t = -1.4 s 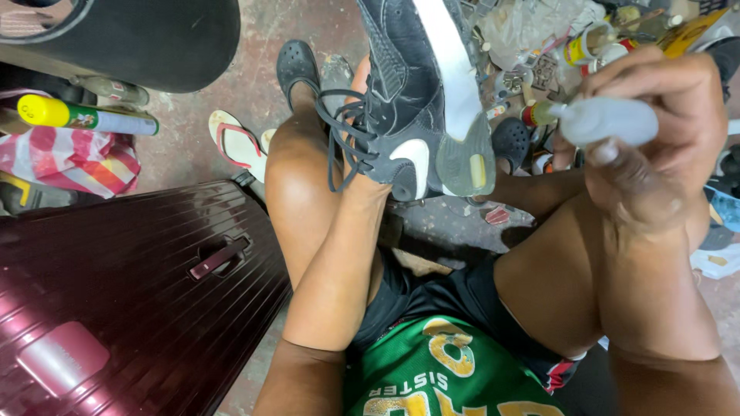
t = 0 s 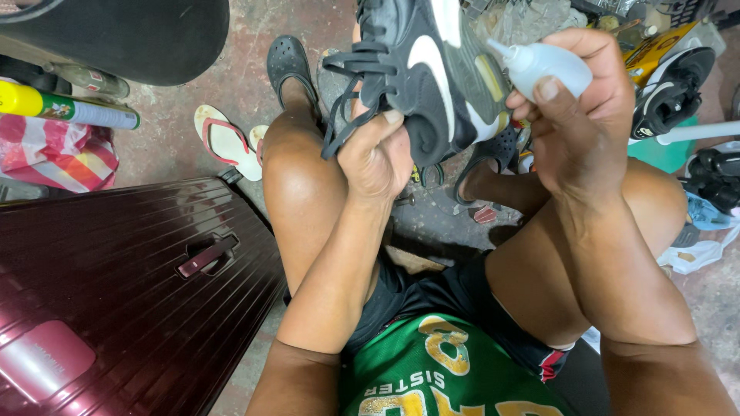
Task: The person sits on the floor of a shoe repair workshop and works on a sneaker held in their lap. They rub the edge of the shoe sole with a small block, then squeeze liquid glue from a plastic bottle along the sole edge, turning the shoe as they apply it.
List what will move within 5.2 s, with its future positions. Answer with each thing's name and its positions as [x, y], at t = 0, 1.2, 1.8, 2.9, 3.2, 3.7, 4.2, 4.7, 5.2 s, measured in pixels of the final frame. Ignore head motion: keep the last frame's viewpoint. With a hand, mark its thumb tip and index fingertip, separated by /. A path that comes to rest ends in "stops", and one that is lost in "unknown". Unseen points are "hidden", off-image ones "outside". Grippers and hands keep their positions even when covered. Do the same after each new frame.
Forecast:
black and white Nike sneaker: [425, 69] [379, 73] [387, 71] [390, 71] [387, 73] [389, 76] [389, 77] [407, 91] [440, 97]
translucent plastic glue bottle: [543, 70] [493, 99] [490, 102] [490, 107] [488, 110] [490, 110] [487, 109] [522, 94] [514, 91]
left hand: [391, 115]/[384, 61] [399, 79]/[320, 28] [404, 81]/[323, 29] [401, 83]/[324, 33] [397, 82]/[321, 35] [393, 81]/[326, 39] [394, 78]/[328, 36] [387, 90]/[388, 66] [435, 105]/[423, 68]
right hand: [543, 81]/[554, 58] [479, 108]/[507, 79] [478, 111]/[502, 78] [475, 118]/[499, 91] [471, 121]/[496, 90] [479, 122]/[500, 97] [473, 117]/[495, 94] [502, 108]/[521, 82] [475, 110]/[494, 73]

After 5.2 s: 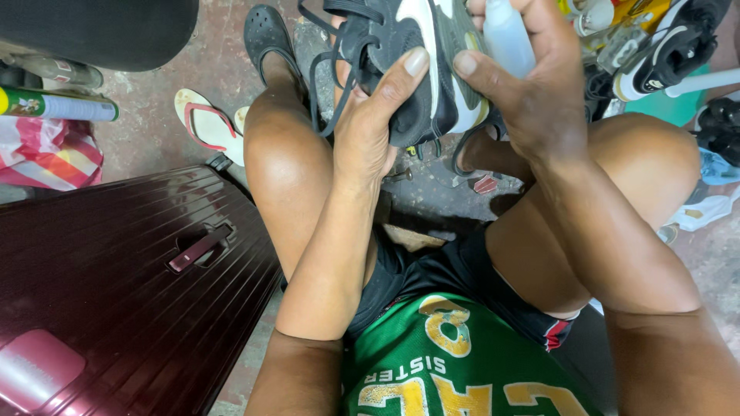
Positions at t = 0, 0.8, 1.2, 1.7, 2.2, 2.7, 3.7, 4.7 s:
black and white Nike sneaker: [422, 52] [444, 62] [443, 65] [443, 65] [436, 61] [437, 50] [451, 48] [460, 65]
translucent plastic glue bottle: [506, 38] [520, 45] [514, 46] [531, 51] [525, 50] [528, 45] [569, 49] [599, 56]
left hand: [416, 62]/[401, 19] [432, 101]/[416, 52] [428, 110]/[399, 46] [423, 99]/[386, 8] [451, 91]/outside [467, 90]/outside [448, 93]/outside [449, 116]/outside
right hand: [462, 64]/[483, 18] [477, 90]/[487, 29] [471, 92]/[479, 38] [478, 95]/[499, 37] [477, 84]/[498, 40] [487, 78]/[504, 11] [542, 56]/[568, 22] [591, 74]/[620, 26]

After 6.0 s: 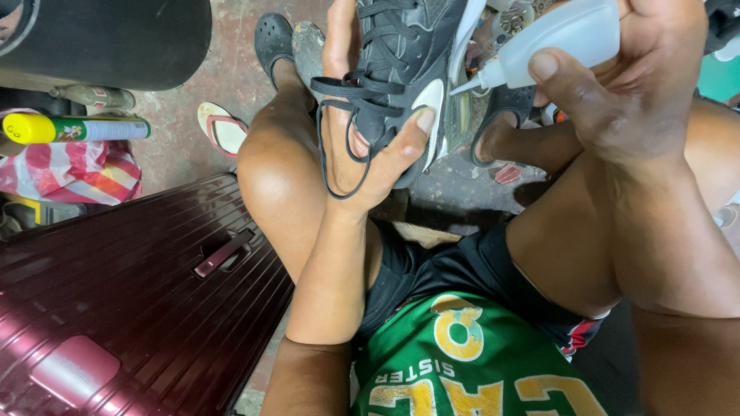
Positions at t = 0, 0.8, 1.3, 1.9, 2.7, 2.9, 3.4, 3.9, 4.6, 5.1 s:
black and white Nike sneaker: [416, 72] [411, 72] [415, 75] [408, 65] outside outside outside [381, 2] [372, 3] [405, 1]
translucent plastic glue bottle: [553, 44] [552, 41] [561, 21] [488, 28] outside [574, 10] [548, 31] [479, 45] [482, 33] [523, 15]
left hand: [427, 121]/[351, 14] [423, 114]/[350, 4] [415, 94]/[353, 11] [394, 94]/outside [373, 70]/[360, 55] [482, 74]/[446, 52] [466, 55]/[448, 24] [405, 54]/[393, 34] [383, 49]/[381, 35] [415, 49]/[406, 26]
right hand: [534, 54]/[549, 39] [541, 52]/[550, 55] [536, 54]/[538, 28] [486, 34]/[448, 35] outside [529, 4]/[537, 27] [493, 51]/[523, 21] [417, 82]/[465, 24] [439, 56]/[463, 21] [459, 29]/[493, 26]

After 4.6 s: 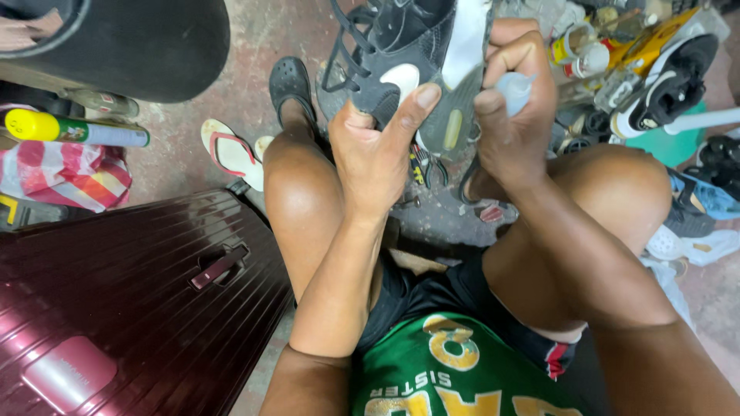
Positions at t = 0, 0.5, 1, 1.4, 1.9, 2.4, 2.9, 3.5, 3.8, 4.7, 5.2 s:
black and white Nike sneaker: [424, 60] [445, 60] [440, 67] [440, 72] [421, 56] [409, 54] [411, 52] [416, 50] [417, 52] [419, 57] [420, 61]
translucent plastic glue bottle: [512, 92] [539, 82] [533, 80] [536, 87] [561, 75] [561, 102] [552, 101] [526, 82] [528, 79] [521, 85] [523, 86]
left hand: [429, 96]/[425, 85] [451, 98]/[443, 79] [451, 103]/[443, 82] [447, 112]/[441, 91] [430, 105]/[414, 80] [416, 92]/[401, 73] [420, 91]/[406, 74] [424, 94]/[411, 79] [426, 96]/[413, 81] [428, 99]/[418, 88] [427, 101]/[417, 90]
right hand: [482, 107]/[492, 81] [489, 87]/[512, 86] [489, 80]/[506, 88] [497, 96]/[514, 81] [533, 83]/[558, 60] [531, 110]/[555, 80] [520, 107]/[547, 72] [507, 97]/[544, 61] [509, 90]/[552, 57] [508, 98]/[544, 60] [507, 96]/[542, 62]

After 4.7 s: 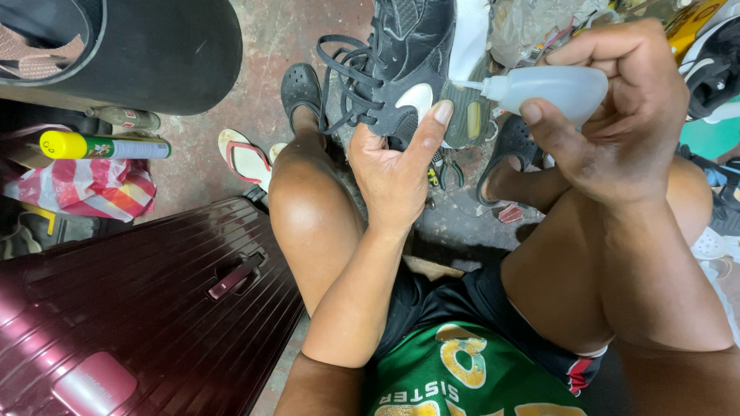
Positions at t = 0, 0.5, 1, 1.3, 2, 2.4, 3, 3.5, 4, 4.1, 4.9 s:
black and white Nike sneaker: [432, 67] [433, 71] [433, 73] [430, 76] [440, 83] [433, 82] [423, 83] stops
translucent plastic glue bottle: [546, 92] [548, 94] [549, 94] [570, 85] [550, 74] [541, 83] [538, 102] [536, 95] [527, 100] stops
left hand: [443, 111]/[431, 99] [441, 113]/[431, 101] [442, 115]/[431, 104] [439, 112]/[426, 98] [433, 106]/[429, 85] [442, 112]/[440, 98] [434, 118]/[425, 105] [448, 125]/[434, 97] [436, 125]/[419, 98] [438, 121]/[423, 94] [439, 120]/[425, 94]
right hand: [531, 107]/[572, 65] [530, 105]/[570, 67] [531, 105]/[569, 66] [553, 96]/[590, 53] [512, 91]/[534, 61] [484, 115]/[523, 84] [466, 138]/[509, 94] [473, 129]/[509, 91] [460, 137]/[497, 103] [458, 132]/[495, 99] [459, 135]/[496, 105]

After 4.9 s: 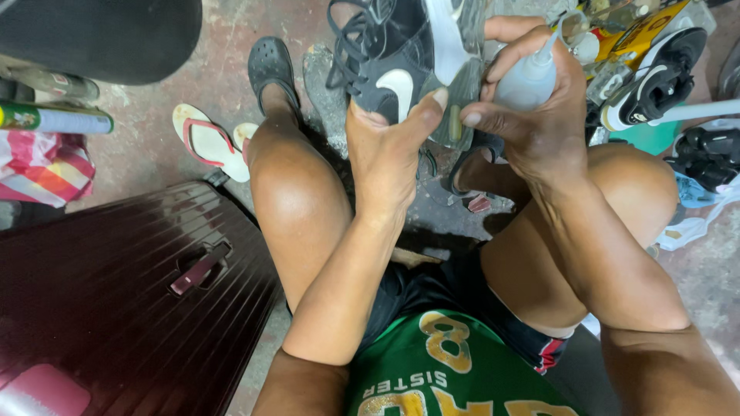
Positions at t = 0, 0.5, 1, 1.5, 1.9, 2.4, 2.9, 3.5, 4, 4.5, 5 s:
black and white Nike sneaker: [422, 60] [434, 57] [465, 57] [450, 73] [454, 87] [456, 91] [431, 115] [430, 140] [431, 146] stops
translucent plastic glue bottle: [527, 80] [538, 58] [568, 44] [556, 82] [581, 85] [602, 95] [542, 118] [509, 137] [500, 142] [497, 145] [497, 147]
left hand: [440, 98]/[428, 69] [452, 103]/[448, 76] [467, 111]/[446, 96] [446, 96]/[450, 76] [461, 115]/[455, 88] [445, 118]/[432, 118] [437, 124]/[401, 144] [442, 128]/[414, 153] [447, 131]/[419, 156] [448, 134]/[420, 158] [446, 137]/[417, 160]
right hand: [459, 116]/[497, 86] [482, 96]/[510, 68] [527, 64]/[533, 53] [573, 78]/[547, 64] [591, 98]/[583, 92] [600, 116]/[607, 84] [541, 135]/[551, 100] [507, 147]/[503, 113] [495, 152]/[488, 122] [493, 158]/[484, 139] [491, 158]/[479, 134]

